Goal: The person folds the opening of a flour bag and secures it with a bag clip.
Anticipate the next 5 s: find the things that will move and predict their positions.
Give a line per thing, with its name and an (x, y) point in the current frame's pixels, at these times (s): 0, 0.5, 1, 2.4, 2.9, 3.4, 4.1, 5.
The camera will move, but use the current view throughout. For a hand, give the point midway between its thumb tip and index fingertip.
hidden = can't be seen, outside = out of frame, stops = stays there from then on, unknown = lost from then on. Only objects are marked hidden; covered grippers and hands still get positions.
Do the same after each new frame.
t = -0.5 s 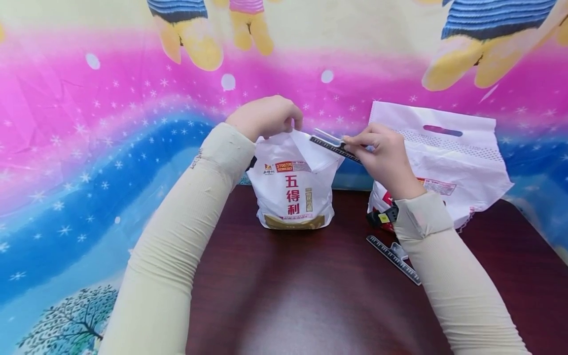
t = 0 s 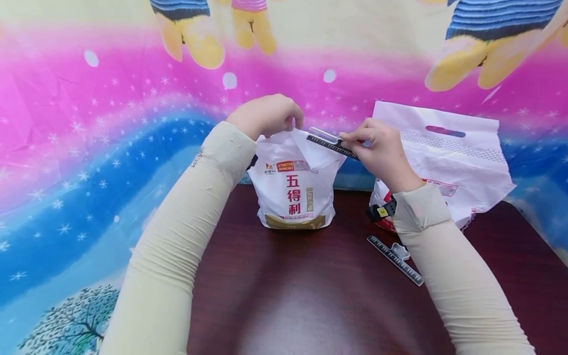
clear piano-key bag clip: (335, 144) (327, 143) (321, 142) (314, 143) (315, 143) (316, 142) (320, 142) (323, 142)
right hand: (345, 140) (338, 136) (332, 136) (322, 136) (322, 137) (324, 138) (326, 139) (340, 140)

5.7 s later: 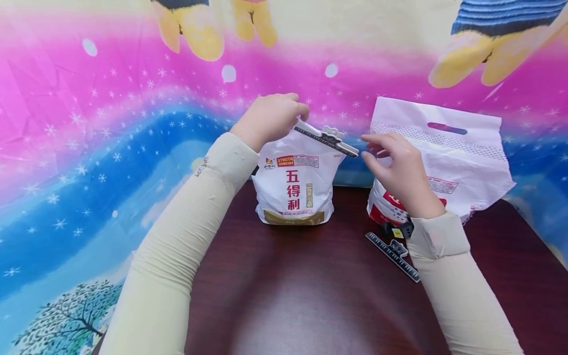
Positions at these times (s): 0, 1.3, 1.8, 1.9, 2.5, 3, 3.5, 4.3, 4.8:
white flour bag with red label: (438, 174) (438, 174) (438, 174) (428, 176) (429, 177) stops
left hand: (304, 121) (372, 128) (409, 131) (417, 129) (428, 126) (442, 121) (461, 124) (468, 126) (472, 129)
right hand: (366, 146) (433, 163) (478, 172) (488, 175) (518, 185) (514, 197) (496, 199) (490, 195) (493, 195)

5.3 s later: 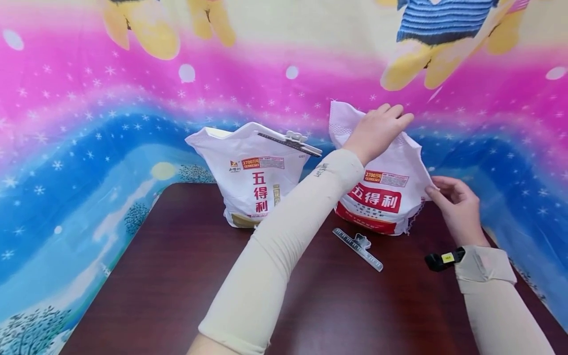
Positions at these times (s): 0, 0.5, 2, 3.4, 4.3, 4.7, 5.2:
right hand: (434, 183) (427, 167) (421, 171) (421, 178) (427, 185) (427, 185) (429, 189)

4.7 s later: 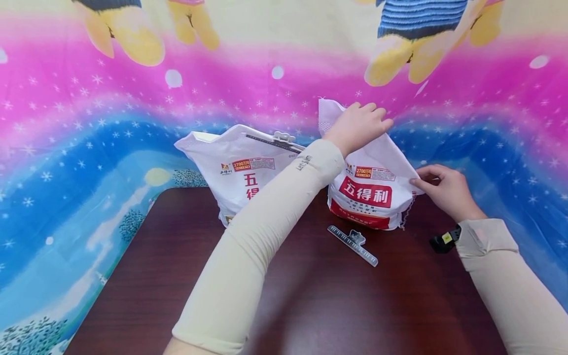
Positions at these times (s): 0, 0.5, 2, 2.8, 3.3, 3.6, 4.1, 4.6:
left hand: (385, 131) (382, 128) (377, 124) (374, 125) stops
right hand: (415, 178) (417, 182) (417, 186) (418, 184) (419, 183) (415, 180) (400, 183) (379, 196)

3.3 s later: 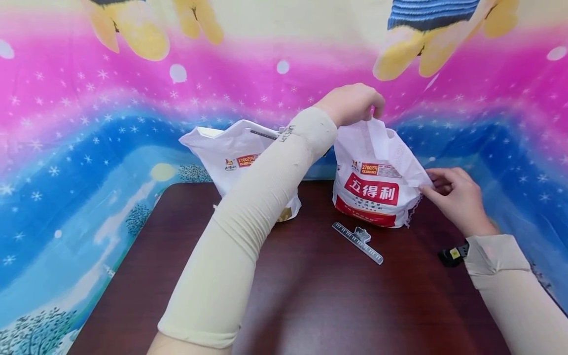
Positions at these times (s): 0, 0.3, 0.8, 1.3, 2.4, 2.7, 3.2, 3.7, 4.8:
right hand: (428, 180) (424, 177) (408, 181) (387, 194) (365, 218) (362, 224) (361, 232) (359, 233) (357, 236)

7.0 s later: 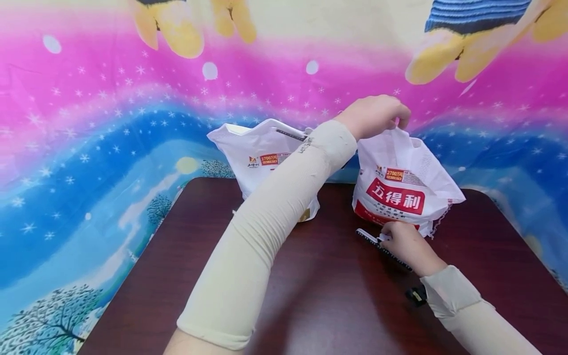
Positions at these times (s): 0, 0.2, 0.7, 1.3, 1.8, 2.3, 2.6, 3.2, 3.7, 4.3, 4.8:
clear piano-key bag clip: (382, 248) (382, 241) (380, 233) (380, 225) (380, 220) (382, 214) (383, 211) (390, 205) (397, 197) (408, 187) (418, 185)
right hand: (384, 242) (385, 239) (386, 232) (388, 226) (390, 222) (394, 217) (395, 215) (402, 211) (412, 204) (429, 196) (439, 188)

